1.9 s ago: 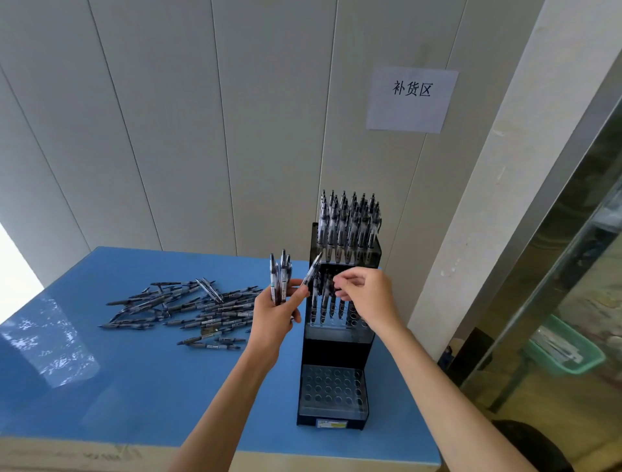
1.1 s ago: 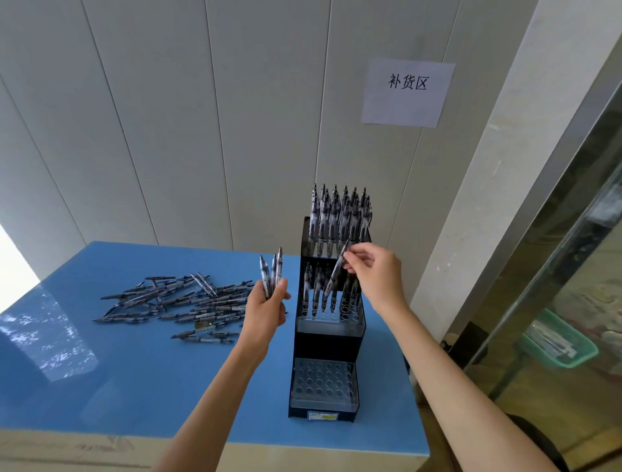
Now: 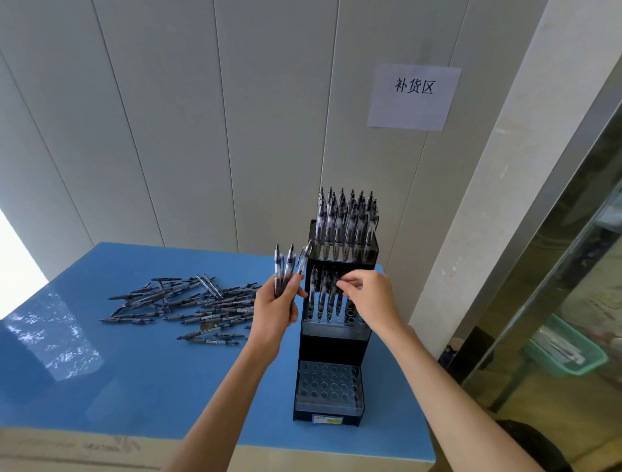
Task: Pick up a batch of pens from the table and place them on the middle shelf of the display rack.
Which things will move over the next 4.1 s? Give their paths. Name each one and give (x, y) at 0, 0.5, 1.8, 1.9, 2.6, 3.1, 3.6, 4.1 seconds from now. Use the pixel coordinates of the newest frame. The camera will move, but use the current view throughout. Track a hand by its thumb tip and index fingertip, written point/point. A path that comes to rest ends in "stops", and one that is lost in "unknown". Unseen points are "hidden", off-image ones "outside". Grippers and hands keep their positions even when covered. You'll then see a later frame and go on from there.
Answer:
bunch of black gel pens: (284, 270) (314, 273) (298, 268) (302, 269) (304, 271) (293, 271) (300, 267) (327, 268)
black gel pen: (302, 259) (338, 272) (342, 299) (342, 299) hidden hidden hidden hidden
black gel pen: hidden hidden (305, 265) (309, 265) (347, 271) (357, 284) (352, 298) hidden
left hand: (295, 276)/(301, 287) (338, 283)/(335, 281) (296, 276)/(309, 278) (303, 278)/(313, 285) (310, 275)/(316, 285) (295, 274)/(300, 280) (300, 272)/(302, 279) (327, 271)/(329, 279)
right hand: (339, 282)/(340, 281) (348, 263)/(347, 265) (349, 285)/(349, 289) (348, 280)/(349, 284) (366, 259)/(364, 256) (364, 270)/(361, 266) (357, 287)/(356, 285) (342, 265)/(340, 260)

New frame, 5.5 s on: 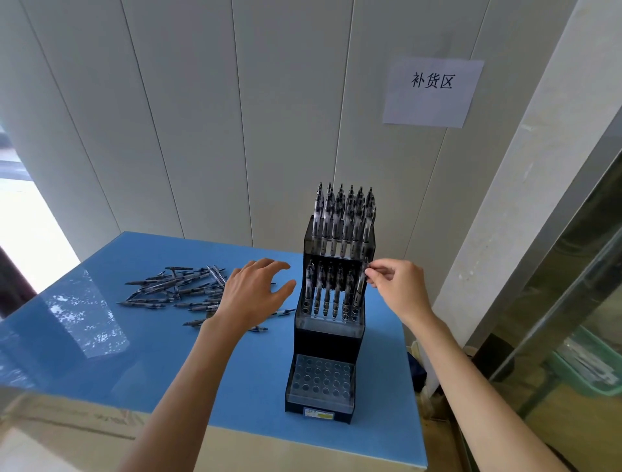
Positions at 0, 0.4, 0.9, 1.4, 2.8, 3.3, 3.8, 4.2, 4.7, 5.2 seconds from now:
bunch of black gel pens: hidden hidden hidden hidden (214, 327) (225, 327) (261, 321) (251, 323) (249, 328) (207, 301)
left hand: (292, 278)/(287, 262) (277, 282)/(271, 268) (247, 302)/(240, 285) (217, 334)/(217, 318) (202, 338)/(207, 327) (227, 326)/(226, 322) (261, 325)/(262, 315) (246, 322)/(251, 315) (255, 332)/(249, 329) (225, 300)/(213, 315)
right hand: (369, 271)/(366, 268) (365, 285)/(362, 282) (343, 264)/(341, 266) (270, 274)/(270, 263) (264, 271)/(263, 267) (263, 268)/(261, 264) (270, 273)/(268, 269) (269, 272)/(266, 267) (267, 271)/(266, 268) (258, 276)/(257, 274)

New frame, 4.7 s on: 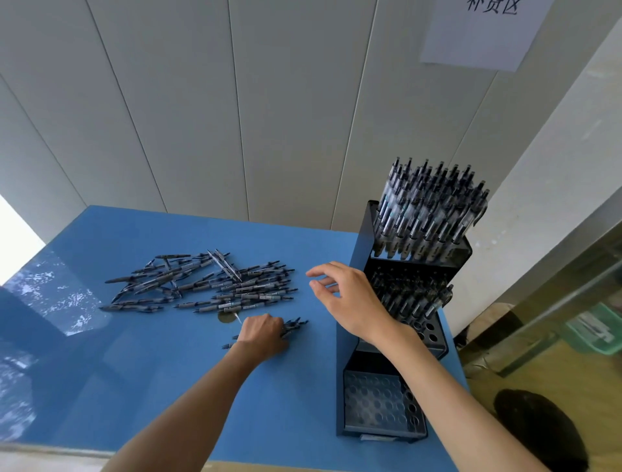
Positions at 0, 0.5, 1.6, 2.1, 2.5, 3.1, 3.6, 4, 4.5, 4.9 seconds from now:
bunch of black gel pens: (274, 332) (223, 311) (354, 247) (367, 257) (310, 256) (316, 256) (328, 249) (333, 251) (351, 255) (323, 244)
black gel pen: hidden hidden (391, 255) (411, 269) (412, 283) (384, 311) (376, 314) (376, 316) hidden hidden
black gel pen: hidden hidden hidden hidden hidden hidden hidden (364, 257) (390, 265) (419, 283)
left hand: (282, 337)/(273, 333) (246, 307)/(234, 328) (371, 266)/(372, 280) (391, 280)/(393, 284) (328, 271)/(322, 283) (324, 268)/(324, 281) (336, 260)/(340, 269) (348, 267)/(349, 282) (365, 271)/(365, 284) (333, 259)/(330, 271)
right hand: (313, 280)/(307, 274) (299, 286)/(294, 281) (394, 250)/(386, 249) (410, 261)/(403, 258) (422, 262)/(418, 253) (392, 288)/(386, 275) (382, 301)/(378, 292) (391, 277)/(389, 272) (401, 252)/(397, 248) (433, 255)/(433, 251)

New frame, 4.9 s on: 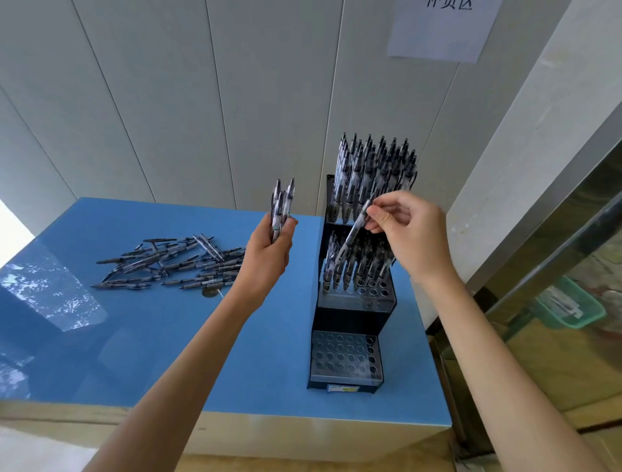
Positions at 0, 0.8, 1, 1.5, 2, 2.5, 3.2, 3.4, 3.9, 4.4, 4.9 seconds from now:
bunch of black gel pens: (281, 208) (282, 205) (288, 205) (293, 212) (313, 211) (285, 204) (293, 207) (298, 216) (324, 223) (304, 212) (305, 214)
black gel pen: (355, 232) (345, 257) (342, 267) (339, 270) hidden hidden hidden hidden hidden hidden hidden
black gel pen: hidden (296, 196) (304, 197) (325, 206) (350, 227) (363, 253) (351, 272) (352, 272) hidden hidden hidden
black gel pen: hidden hidden hidden hidden hidden (294, 190) (307, 197) (320, 205) (353, 216) (388, 236) (369, 259)
left hand: (289, 220)/(289, 233) (285, 217)/(299, 223) (291, 218)/(304, 223) (312, 225)/(316, 228) (322, 221)/(320, 231) (287, 211)/(302, 216) (295, 218)/(312, 223) (309, 223)/(316, 231) (335, 229)/(347, 241) (309, 218)/(313, 228) (309, 221)/(313, 233)
right hand: (371, 212)/(370, 209) (356, 240)/(353, 238) (350, 252)/(348, 251) (354, 233)/(351, 233) (380, 200)/(376, 204) (377, 238)/(371, 231) (360, 258)/(356, 256) (360, 257)/(359, 259) (366, 213)/(361, 209) (406, 221)/(401, 218) (381, 245)/(377, 237)

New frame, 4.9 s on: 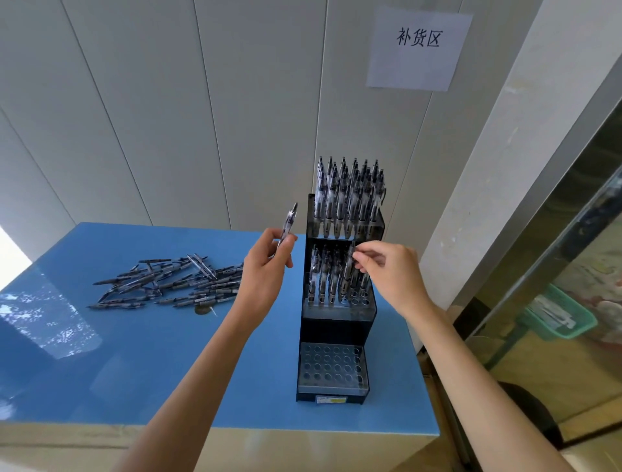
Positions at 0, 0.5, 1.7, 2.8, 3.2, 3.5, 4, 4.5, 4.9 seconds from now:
bunch of black gel pens: (285, 229) (299, 230) (371, 254) (358, 285) hidden hidden hidden hidden hidden
left hand: (289, 235)/(294, 246) (299, 239)/(302, 250) (314, 252)/(303, 233) (287, 267)/(279, 248) (231, 269)/(223, 251) (190, 301)/(184, 285) (189, 314)/(189, 299) (209, 307)/(205, 295) (216, 316)/(216, 311)
right hand: (358, 255)/(354, 248) (355, 272)/(353, 267) (384, 234)/(380, 231) (363, 261)/(361, 256) (289, 236)/(284, 228) (239, 264)/(236, 253) (234, 286)/(232, 280) (242, 284)/(240, 281) (236, 285)/(234, 282)

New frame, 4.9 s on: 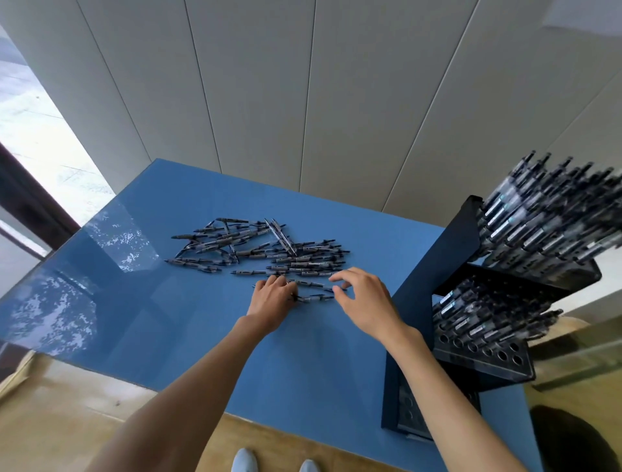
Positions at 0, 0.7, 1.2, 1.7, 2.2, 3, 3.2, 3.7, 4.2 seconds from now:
bunch of black gel pens: (303, 293) (303, 289) (271, 292) (259, 282) (307, 282) (287, 270) (258, 269) (249, 281) (249, 268)
left hand: (294, 300)/(293, 293) (312, 299)/(301, 283) (269, 300)/(274, 288) (261, 285)/(260, 278) (304, 285)/(307, 277) (292, 278)/(285, 285) (281, 263)/(267, 283) (264, 279)/(255, 297) (272, 267)/(260, 279)
right hand: (335, 285)/(330, 279) (344, 286)/(339, 282) (343, 282)/(338, 279) (340, 277)/(335, 273) (351, 280)/(345, 278) (347, 279)/(342, 277) (341, 281)/(335, 279) (341, 292)/(336, 289) (334, 284)/(328, 282)

